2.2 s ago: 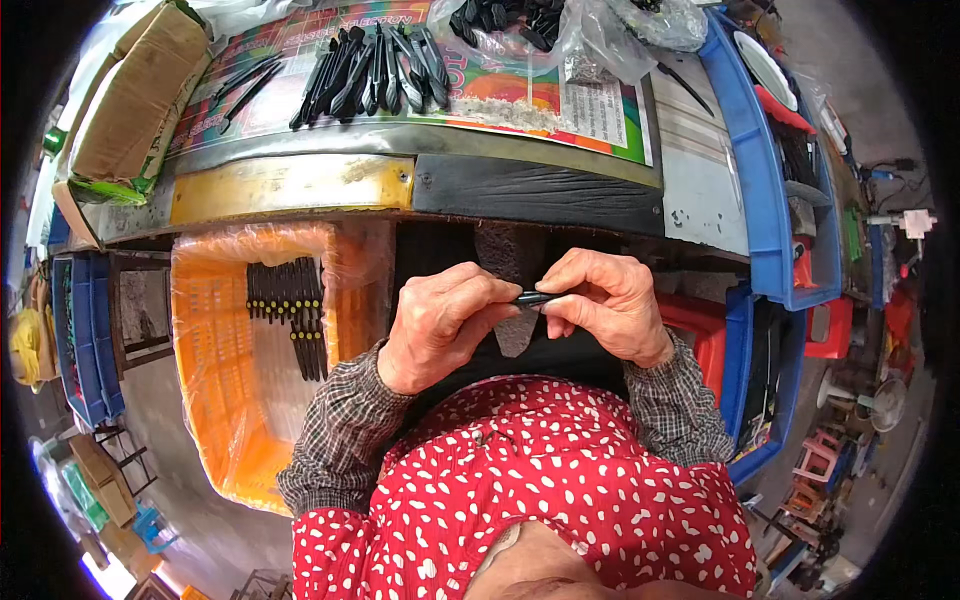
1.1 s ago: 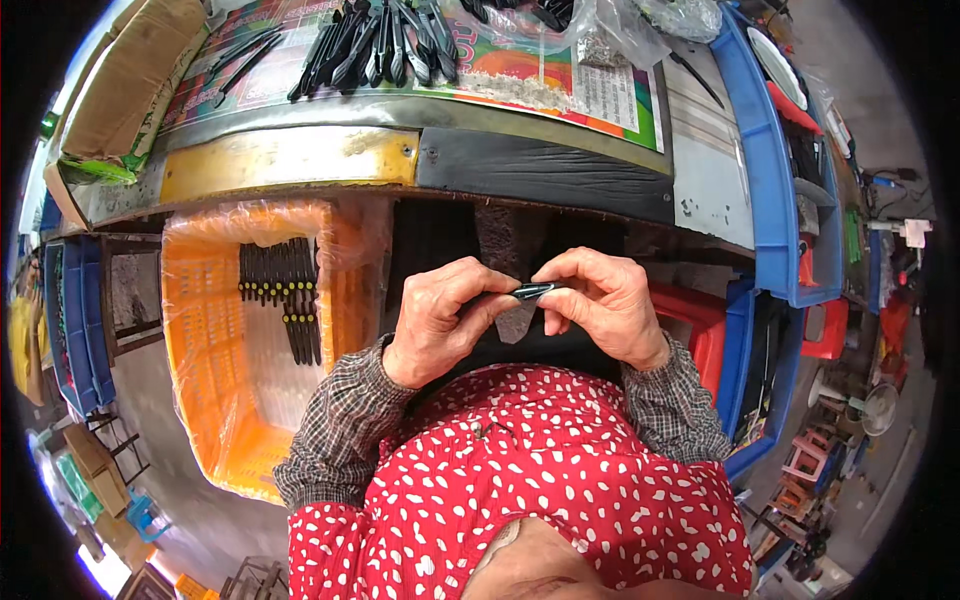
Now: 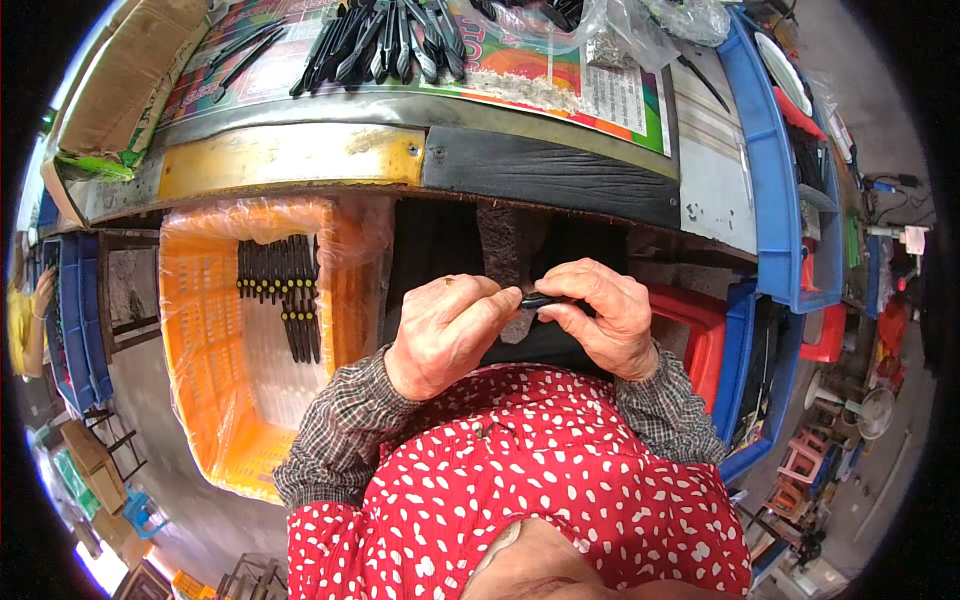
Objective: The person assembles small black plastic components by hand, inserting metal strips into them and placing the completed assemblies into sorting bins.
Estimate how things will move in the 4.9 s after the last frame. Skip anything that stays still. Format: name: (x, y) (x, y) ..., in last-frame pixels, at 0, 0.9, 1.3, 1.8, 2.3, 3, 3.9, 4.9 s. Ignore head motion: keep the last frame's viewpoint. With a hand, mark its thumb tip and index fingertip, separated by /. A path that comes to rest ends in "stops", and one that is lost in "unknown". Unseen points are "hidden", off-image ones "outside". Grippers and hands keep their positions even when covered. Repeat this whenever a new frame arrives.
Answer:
black plastic handle assembly: (533, 301) (531, 304) (529, 302) (528, 304) (525, 308) (501, 294) (319, 10) hidden
long black plastic handle: (249, 61) (249, 61) (249, 61) (249, 61) (249, 61) (249, 61) (249, 61) (262, 44)
left hand: (510, 312)/(515, 296) (502, 318)/(515, 301) (509, 316)/(504, 298) (512, 315)/(510, 310) (512, 318)/(511, 314) (493, 306)/(489, 291) (331, 17)/outside (248, 66)/(243, 59)
right hand: (546, 311)/(545, 281) (543, 311)/(545, 288) (542, 314)/(542, 289) (544, 307)/(534, 301) (537, 312)/(531, 306) (535, 300)/(534, 285) (557, 211)/(560, 180) (563, 145)/(567, 130)

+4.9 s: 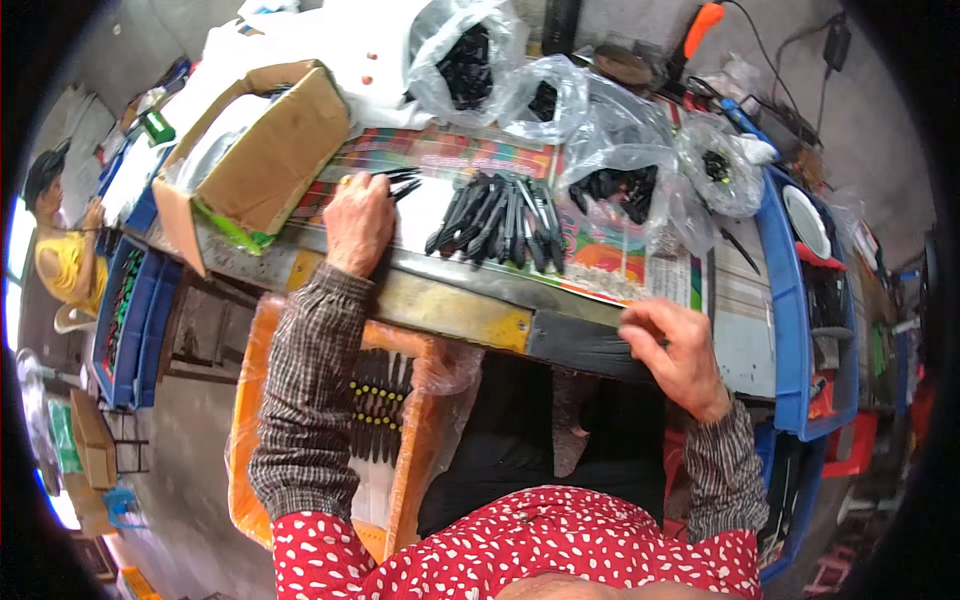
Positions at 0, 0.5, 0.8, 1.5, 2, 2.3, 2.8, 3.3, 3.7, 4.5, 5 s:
long black plastic handle: (402, 190) (417, 217) (447, 263) (561, 380) (585, 409) (598, 420) (591, 420) (595, 437) stops
small black plastic cap: hidden hidden (628, 207) (625, 368) (629, 408) (621, 424) (605, 435) (636, 431) (625, 437) (614, 438) (611, 438)
left hand: (384, 202)/(380, 195) (411, 230)/(408, 220) (441, 277)/(439, 258) (551, 394)/(551, 383) (578, 423)/(576, 411) (600, 432)/(598, 414) (592, 430)/(593, 418) (582, 443)/(587, 432) stops
right hand: (628, 332)/(632, 321) (637, 206)/(639, 206) (637, 208)/(639, 201) (622, 381)/(632, 360) (626, 421)/(631, 400) (614, 434)/(617, 416) (608, 441)/(614, 425) (631, 441)/(639, 423) (624, 446)/(627, 429) (615, 444)/(613, 433) (614, 445)/(612, 433)

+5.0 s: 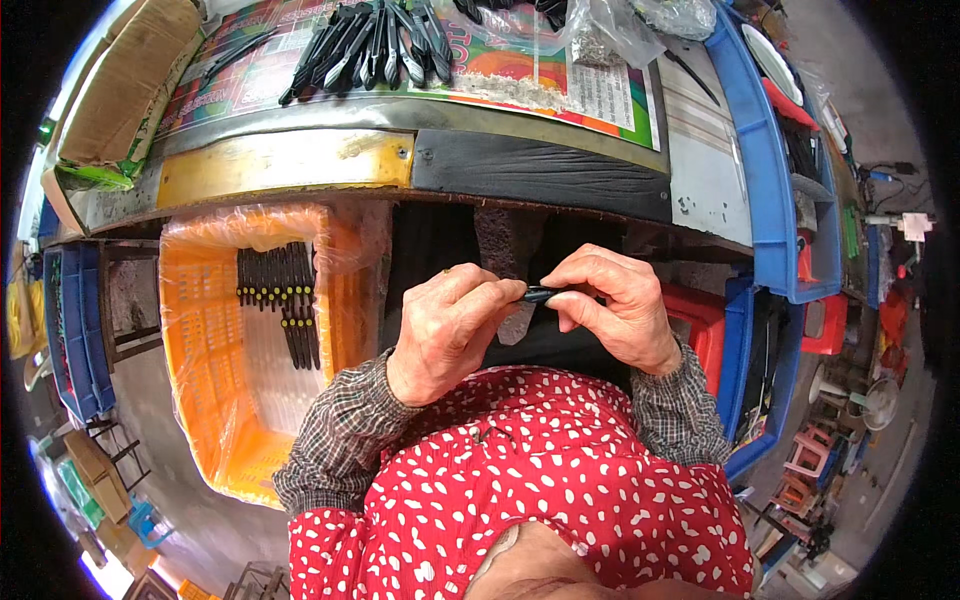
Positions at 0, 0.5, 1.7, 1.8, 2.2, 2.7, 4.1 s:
long black plastic handle: (530, 294) (530, 294) (527, 290) (526, 289) (522, 292) (520, 293) (503, 298)
left hand: (506, 308)/(518, 288) (507, 309)/(519, 288) (506, 301)/(518, 282) (506, 303)/(517, 284) (506, 304)/(512, 287) (501, 306)/(508, 289) (496, 312)/(495, 303)
right hand: (554, 301)/(549, 286) (557, 300)/(552, 288) (552, 297)/(548, 283) (551, 297)/(547, 283) (547, 298)/(544, 285) (542, 297)/(541, 283) (530, 306)/(524, 287)

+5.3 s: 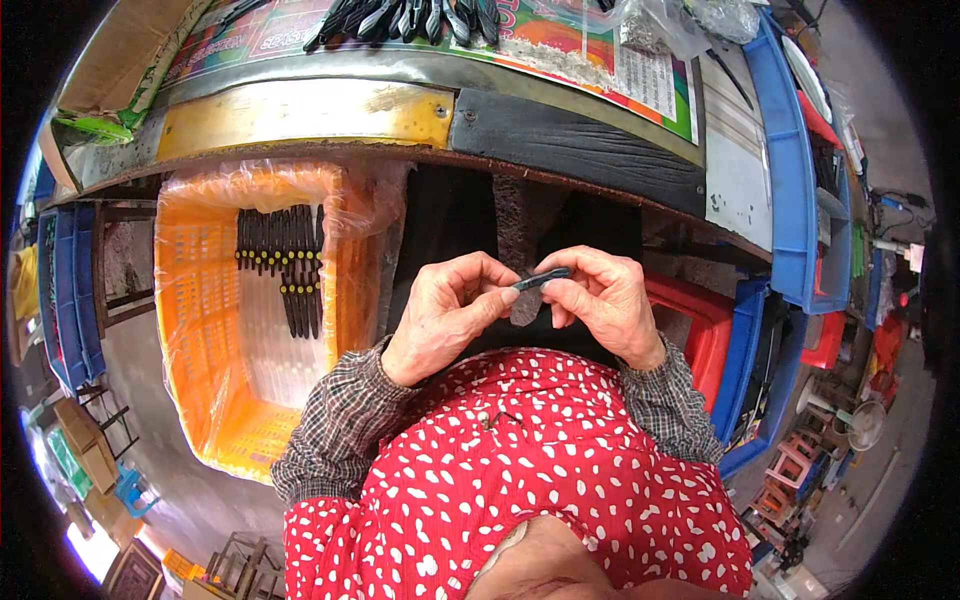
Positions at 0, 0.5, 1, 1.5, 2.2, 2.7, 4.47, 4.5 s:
long black plastic handle: (523, 285) (503, 280) (381, 99) outside hidden hidden hidden hidden
small black plastic cap: (555, 274) (565, 278) (470, 141) hidden hidden hidden hidden hidden
long black plastic handle: (245, 9) (245, 9) (245, 9) (245, 9) (245, 9) outside (348, 54) (349, 55)
left hand: (515, 294)/(515, 290) (502, 291)/(497, 276) (385, 88)/(381, 82) outside outside (259, 15)/(256, 5) (340, 82)/(331, 66) (343, 84)/(334, 69)
right hand: (548, 285)/(541, 274) (544, 287)/(542, 274) (566, 226)/(574, 195) (588, 191)/(587, 179) (600, 186)/(590, 181) (599, 187)/(591, 178) outside outside

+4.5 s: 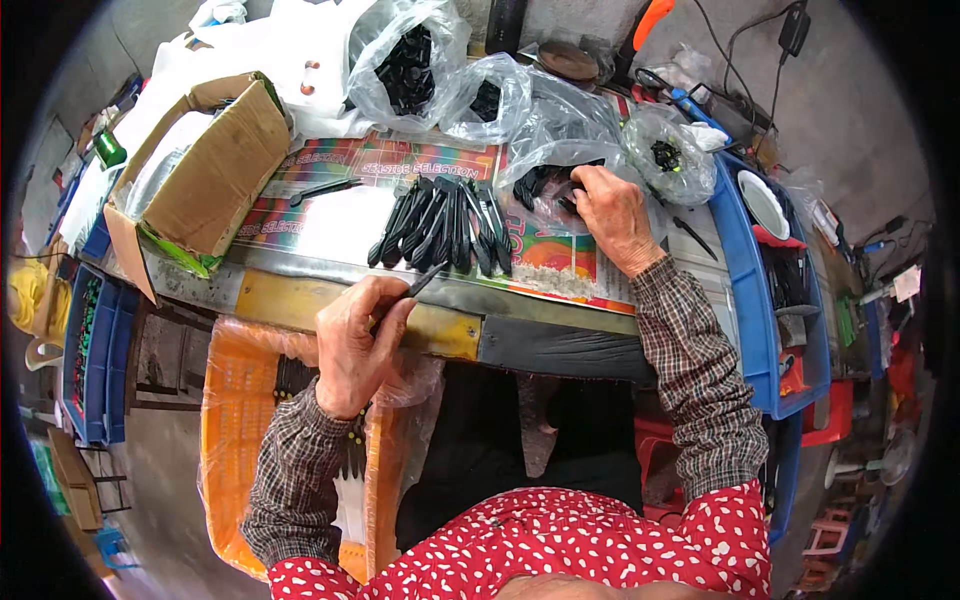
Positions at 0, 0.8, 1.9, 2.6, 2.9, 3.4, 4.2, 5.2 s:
long black plastic handle: (411, 289) (509, 353) (555, 409) (558, 437) stops
small black plastic cap: (569, 196) (570, 347) (570, 418) (591, 427) (582, 432) (577, 434) (572, 435) (569, 431)
left hand: (403, 304)/(398, 292) (505, 365)/(504, 351) (548, 421)/(547, 407) (543, 446)/(550, 433) stops
right hand: (579, 193)/(578, 178) (569, 361)/(578, 336) (577, 423)/(566, 422) (591, 434)/(588, 419) (585, 437)/(578, 427) (582, 441)/(575, 431) (578, 438)/(571, 432) (576, 432)/(571, 427)

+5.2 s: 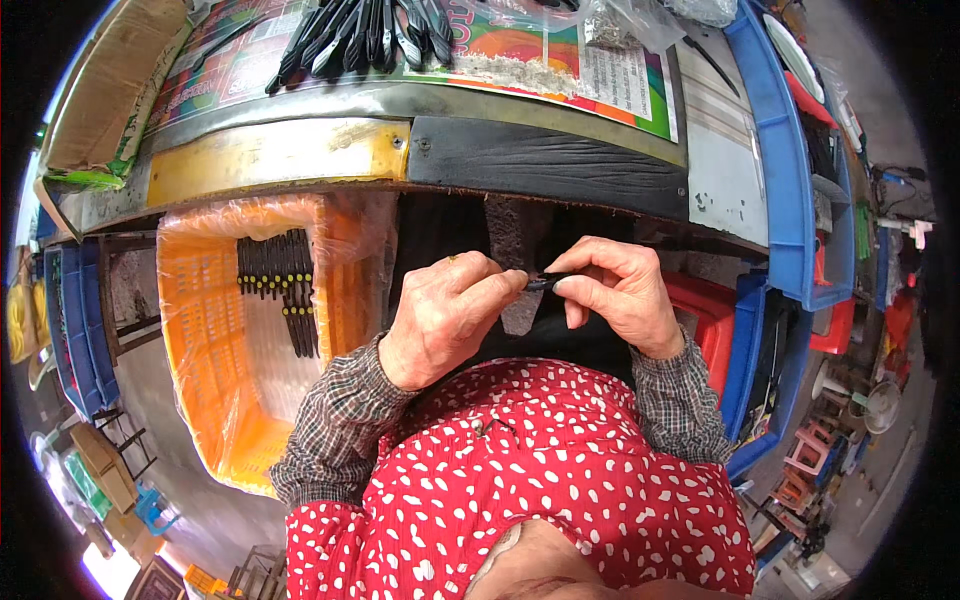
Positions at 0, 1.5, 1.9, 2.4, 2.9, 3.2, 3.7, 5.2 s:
long black plastic handle: (531, 283) (526, 296) (523, 295) (524, 301) (529, 311) (531, 313) (530, 310) (523, 310)
small black plastic cap: (549, 280) (546, 297) (543, 296) (543, 300) (544, 311) stops
left hand: (506, 300)/(521, 279) (505, 307)/(517, 290) (503, 304)/(514, 289) (503, 313)/(513, 296) (509, 323)/(520, 305) (508, 326)/(521, 308) (508, 325)/(523, 307) (499, 317)/(511, 302)
right hand: (559, 283)/(552, 275) (550, 303)/(543, 297) (547, 301)/(542, 294) (547, 304)/(541, 295) (549, 316)/(545, 306) (554, 321)/(545, 311) (551, 314)/(545, 310) (542, 321)/(539, 308)

